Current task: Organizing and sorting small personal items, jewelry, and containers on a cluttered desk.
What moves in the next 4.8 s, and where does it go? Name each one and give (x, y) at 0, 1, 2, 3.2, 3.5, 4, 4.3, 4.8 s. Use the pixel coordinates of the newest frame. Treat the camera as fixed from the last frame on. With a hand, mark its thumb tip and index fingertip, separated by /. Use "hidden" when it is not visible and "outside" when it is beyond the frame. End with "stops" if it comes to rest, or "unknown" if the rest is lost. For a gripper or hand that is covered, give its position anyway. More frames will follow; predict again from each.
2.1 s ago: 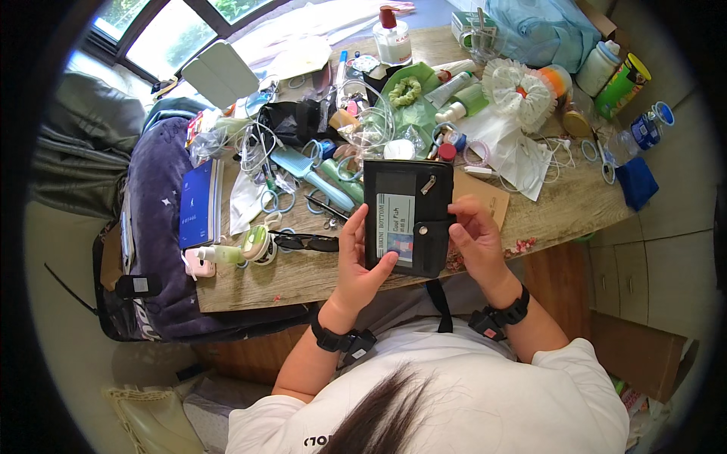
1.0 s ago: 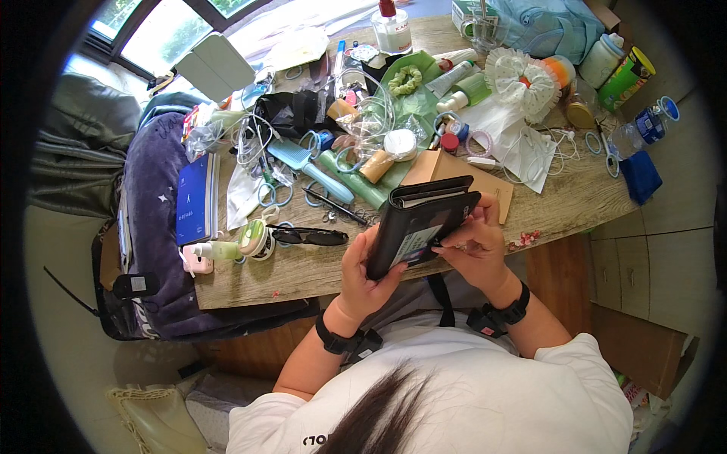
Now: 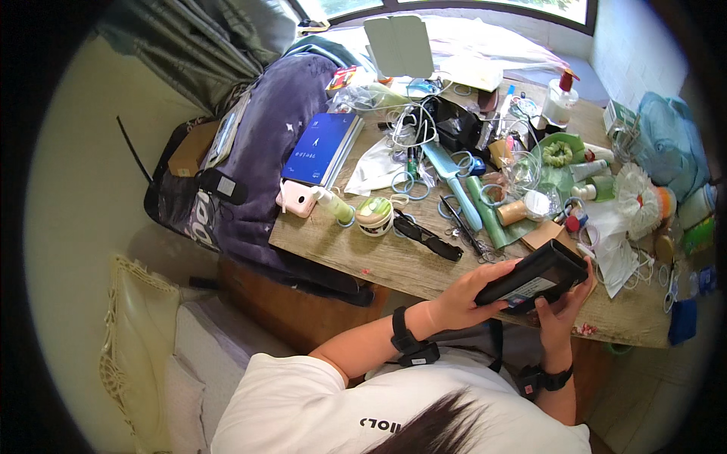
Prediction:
black wallet-style organizer: (534, 278) (325, 149) (325, 133) (314, 133) (318, 132) stops
kraft paper notepad: (550, 236) (550, 236) (550, 236) (568, 260) (568, 260) (595, 232) (573, 192) (491, 196)
left hand: (503, 304)/(515, 263) (310, 154)/(305, 137) (329, 155)/(307, 134) (312, 152)/(304, 134) (312, 150)/(302, 131) (286, 160)/(274, 134) (419, 227)/(420, 191) (477, 250)/(477, 216)
right hand: (536, 298)/(588, 257) (551, 289)/(561, 259) (543, 284)/(546, 267) (564, 288)/(580, 265) (555, 286)/(577, 250) (592, 258)/(605, 223) (602, 210)/(585, 173) (516, 200)/(486, 173)

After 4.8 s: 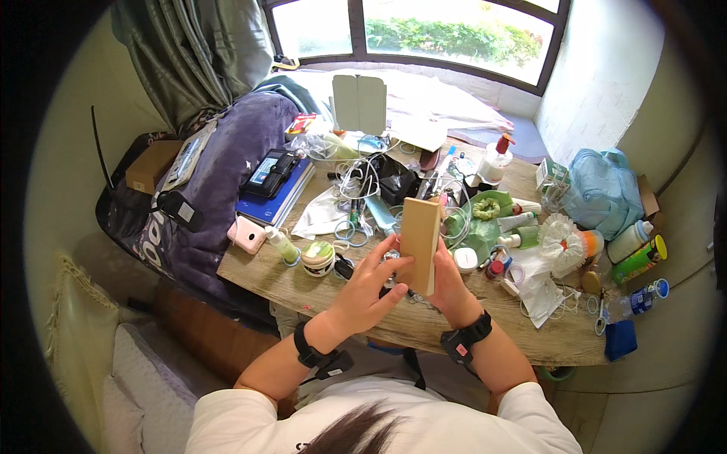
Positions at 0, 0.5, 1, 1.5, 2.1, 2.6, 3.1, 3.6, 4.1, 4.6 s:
kraft paper notepad: (419, 244) (394, 254) (290, 157) (256, 156) (269, 166) stops
small pale green spray bottle: (283, 245) (283, 245) (283, 245) (283, 245) (283, 245) (283, 245) (283, 245) (281, 245) (302, 254) (344, 253)
round jar with green lid: (318, 258) (318, 258) (318, 258) (318, 258) (318, 258) (318, 258) (318, 258) (315, 257) (336, 255) (374, 254)
black sunglasses: (343, 268) (343, 268) (343, 268) (343, 268) (343, 268) (343, 268) (343, 268) (362, 282) (375, 282) (395, 285)
clear plastic wrapper: hidden (423, 236) (423, 236) (423, 236) (423, 236) (423, 236) (401, 254) (395, 261) (431, 227) (488, 209)
left hand: (407, 289)/(408, 261) (406, 293)/(393, 252) (279, 189)/(276, 170) (257, 171)/(248, 162) (267, 189)/(264, 170) (232, 193)/(238, 179) (263, 254)/(254, 232) (288, 251)/(277, 236) (316, 259)/(307, 245) (358, 261)/(355, 246)
right hand: (441, 247)/(417, 224) (405, 280)/(406, 272) (406, 277)/(388, 260) (406, 266)/(393, 258) (402, 270)/(391, 265) (417, 260)/(411, 249) (413, 266)/(417, 243) (411, 271)/(407, 260) (442, 243)/(447, 220) (487, 223)/(507, 214)

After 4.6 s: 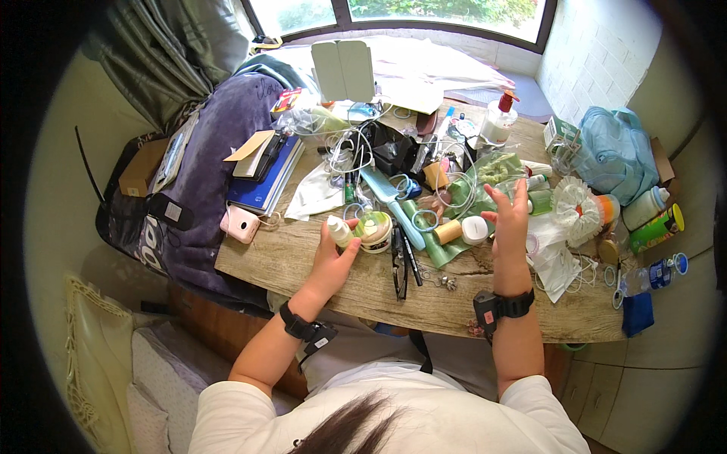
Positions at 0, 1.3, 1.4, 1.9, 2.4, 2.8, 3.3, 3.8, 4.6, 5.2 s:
black sunglasses: (399, 263) (413, 285) stops
green plastic bag: (483, 187) (485, 191) (489, 191) (509, 198) (485, 203) (488, 232) (495, 233) stops
green scrunchie: (493, 174) (494, 174) (497, 175) hidden hidden hidden (517, 237) stops
large white frilly scrunchie: (576, 210) (576, 210) (576, 210) (576, 210) (576, 210) (576, 210) (576, 210) (553, 165) (474, 163) (474, 163)
right hand: (495, 189)/(517, 178) (500, 199)/(507, 197) (505, 194)/(513, 194) (488, 209)/(493, 207) (495, 204)/(489, 183) (498, 239)/(493, 228) (532, 221)/(541, 199) (555, 186)/(556, 181) (574, 215)/(570, 207) (571, 213)/(569, 206)

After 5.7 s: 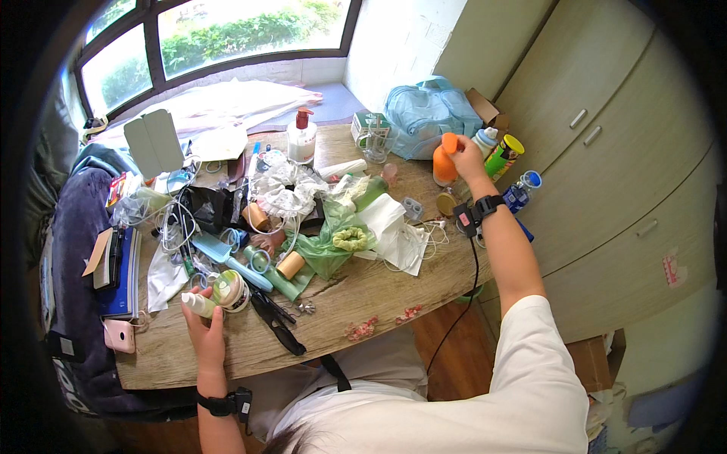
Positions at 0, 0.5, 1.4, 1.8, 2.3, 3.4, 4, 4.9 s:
orange pump bottle: (445, 162) (458, 162) (471, 155) (460, 156) (467, 148) stops
white bottle with red pump: (301, 141) (301, 141) (301, 141) (301, 141) (301, 141) (315, 116) (439, 163) (439, 166)
right hand: (445, 146)/(448, 139) (461, 146)/(472, 136) (470, 144)/(478, 132) (473, 141)/(484, 131) (329, 145)/(347, 123) (324, 118)/(341, 107) (437, 158)/(451, 149) (434, 160)/(468, 151)

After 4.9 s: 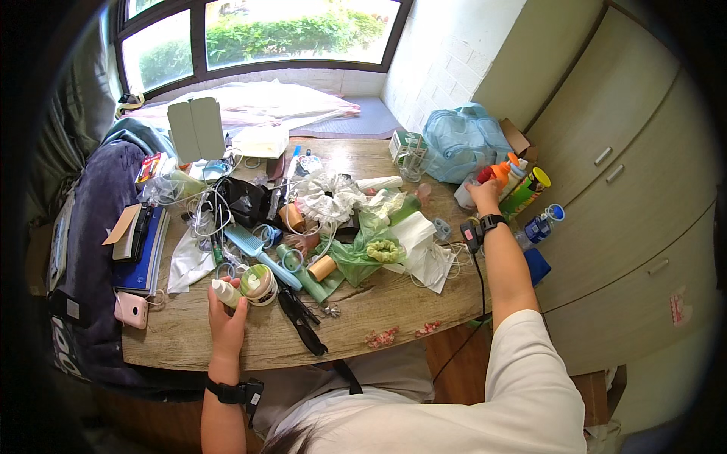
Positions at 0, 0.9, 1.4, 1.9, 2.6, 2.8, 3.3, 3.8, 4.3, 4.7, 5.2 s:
green bottle with white pump: (403, 210) (403, 210) (396, 213) (431, 189) (454, 191) (454, 189) (457, 190) stops
glass jar with gold lid: (475, 227) (475, 227) (475, 227) (475, 227) (475, 227) (475, 227) (475, 227) (475, 227) (480, 221) (485, 216) (497, 208)
right hand: (464, 185)/(496, 179) (411, 204)/(409, 197) (404, 218)/(393, 201) (429, 201)/(433, 175) (453, 197)/(459, 175) (454, 192)/(463, 172) (457, 184)/(472, 175) (464, 185)/(478, 178) (476, 238)/(463, 218) (489, 226)/(481, 206) (502, 213)/(502, 193)

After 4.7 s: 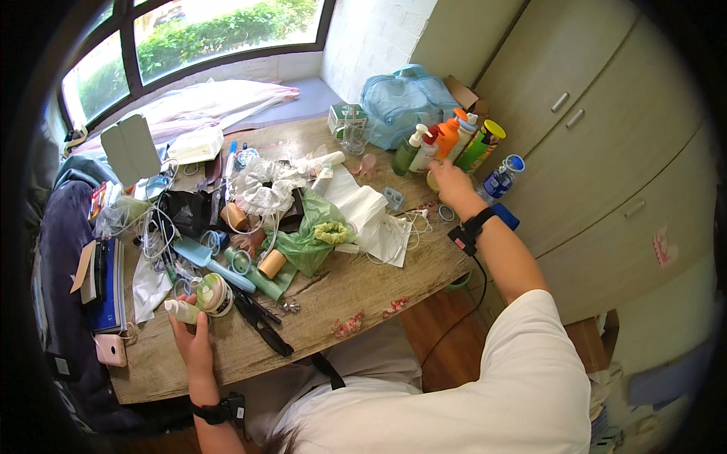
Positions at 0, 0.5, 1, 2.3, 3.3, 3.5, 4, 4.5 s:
small pale green spray bottle: (184, 312) (185, 311) (184, 312) (189, 311) (201, 324) (197, 327) (178, 328) (207, 333)
glass jar with gold lid: (436, 179) (449, 169) (448, 171) (441, 174) stops
left hand: (200, 314)/(184, 295) (202, 315)/(185, 295) (202, 315)/(185, 297) (206, 313)/(190, 296) (219, 325)/(198, 309) (217, 326)/(195, 311) (196, 327)/(179, 315) (223, 336)/(203, 319)
right hand: (444, 189)/(433, 169) (456, 174)/(454, 153) (457, 166)/(456, 157) (267, 266)/(274, 262) (253, 266)/(255, 262) (259, 252)/(259, 249) (271, 253)/(266, 249) (270, 277)/(253, 260)

